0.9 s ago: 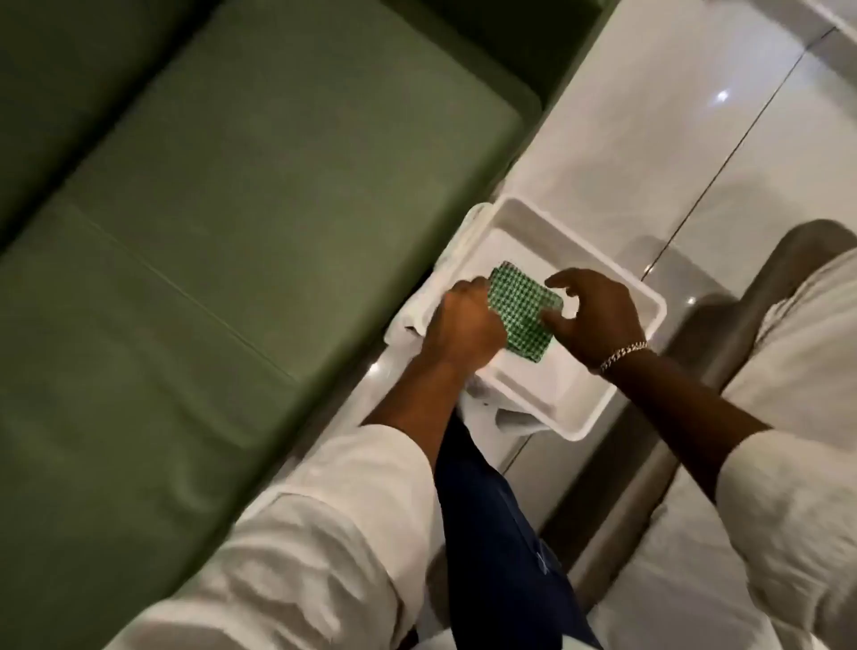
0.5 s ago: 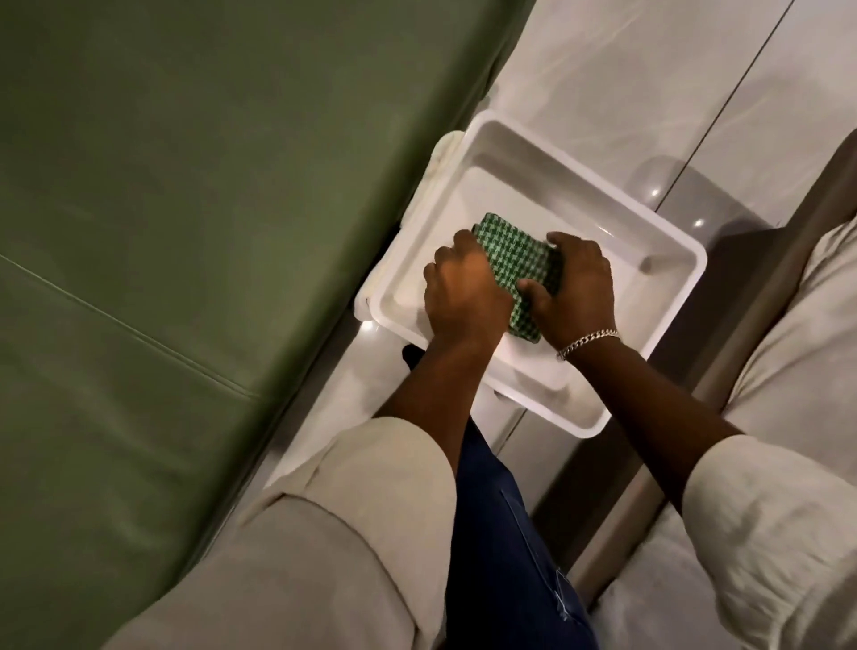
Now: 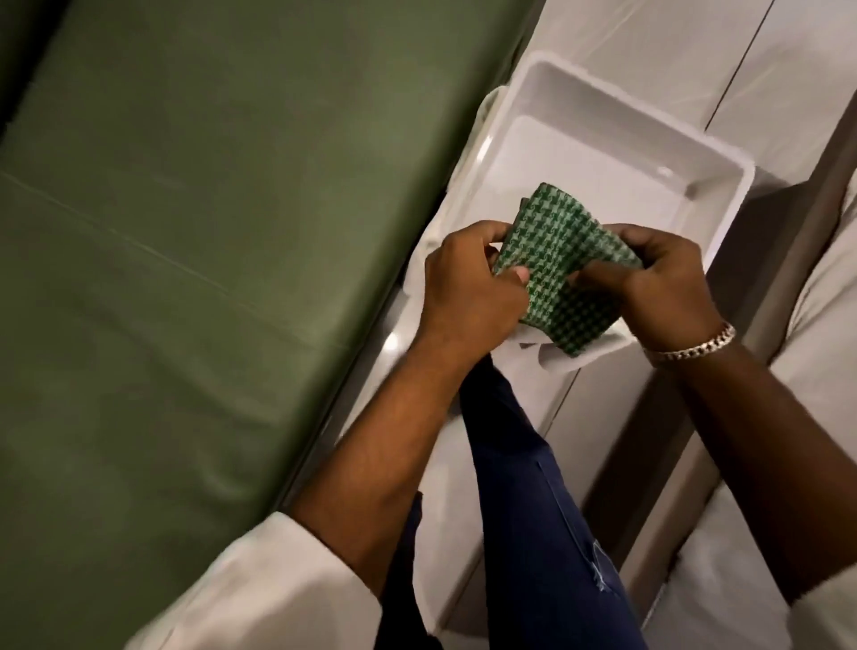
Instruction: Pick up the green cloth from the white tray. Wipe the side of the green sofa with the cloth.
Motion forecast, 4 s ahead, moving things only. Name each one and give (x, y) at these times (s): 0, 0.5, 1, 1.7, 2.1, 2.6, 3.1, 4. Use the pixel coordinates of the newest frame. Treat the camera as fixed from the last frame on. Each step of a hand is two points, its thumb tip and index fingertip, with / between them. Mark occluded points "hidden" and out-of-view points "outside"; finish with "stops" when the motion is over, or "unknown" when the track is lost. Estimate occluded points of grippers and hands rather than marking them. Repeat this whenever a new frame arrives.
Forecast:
green checkered cloth: (565, 265) (389, 460) (351, 440) (319, 443) (324, 432) (336, 420) (335, 427) (336, 409)
left hand: (521, 272)/(522, 239) (342, 455)/(362, 419) (312, 469)/(318, 423) (315, 469)/(322, 425) (313, 468)/(320, 424) (312, 467)/(322, 424) (317, 465)/(329, 420) (335, 460)/(343, 409)
right hand: (575, 274)/(574, 248) (395, 465)/(389, 448) (344, 459)/(359, 434) (324, 453)/(340, 423) (325, 445)/(343, 413) (337, 435)/(354, 401) (332, 441)/(351, 407) (335, 418)/(352, 389)

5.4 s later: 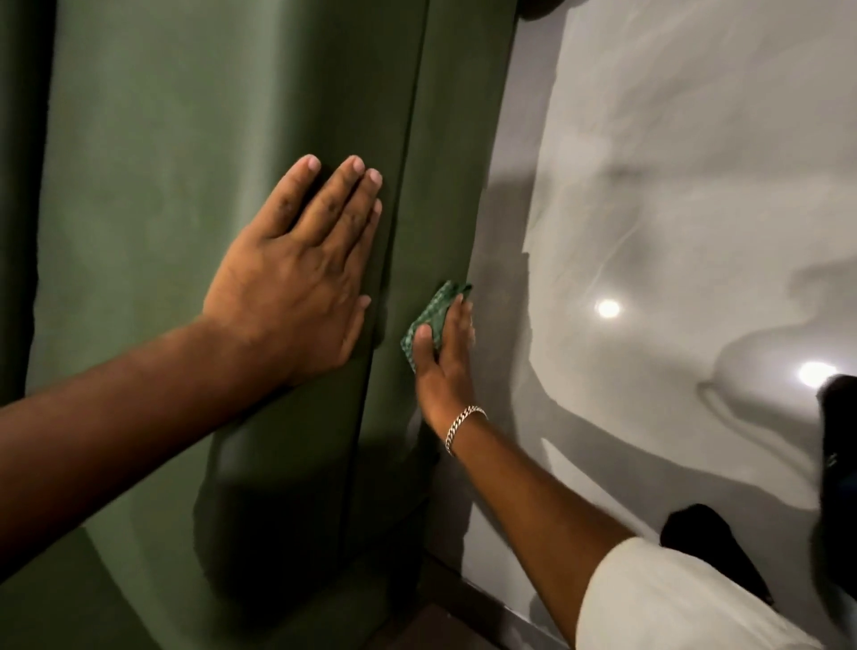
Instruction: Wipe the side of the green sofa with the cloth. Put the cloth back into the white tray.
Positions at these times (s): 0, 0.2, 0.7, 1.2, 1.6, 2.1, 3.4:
green checkered cloth: (433, 322) (432, 298) (414, 386) (408, 388) (417, 379) (389, 481) hidden
left hand: (373, 288)/(375, 181) (361, 329)/(350, 219) (355, 400)/(334, 293) (354, 416)/(348, 315) (355, 416)/(351, 318) (380, 396)/(379, 338) unknown
right hand: (418, 325)/(455, 297) (424, 307)/(458, 277) (401, 388)/(440, 354) (383, 419)/(417, 362) (392, 401)/(434, 360) (383, 477)/(399, 435) unknown

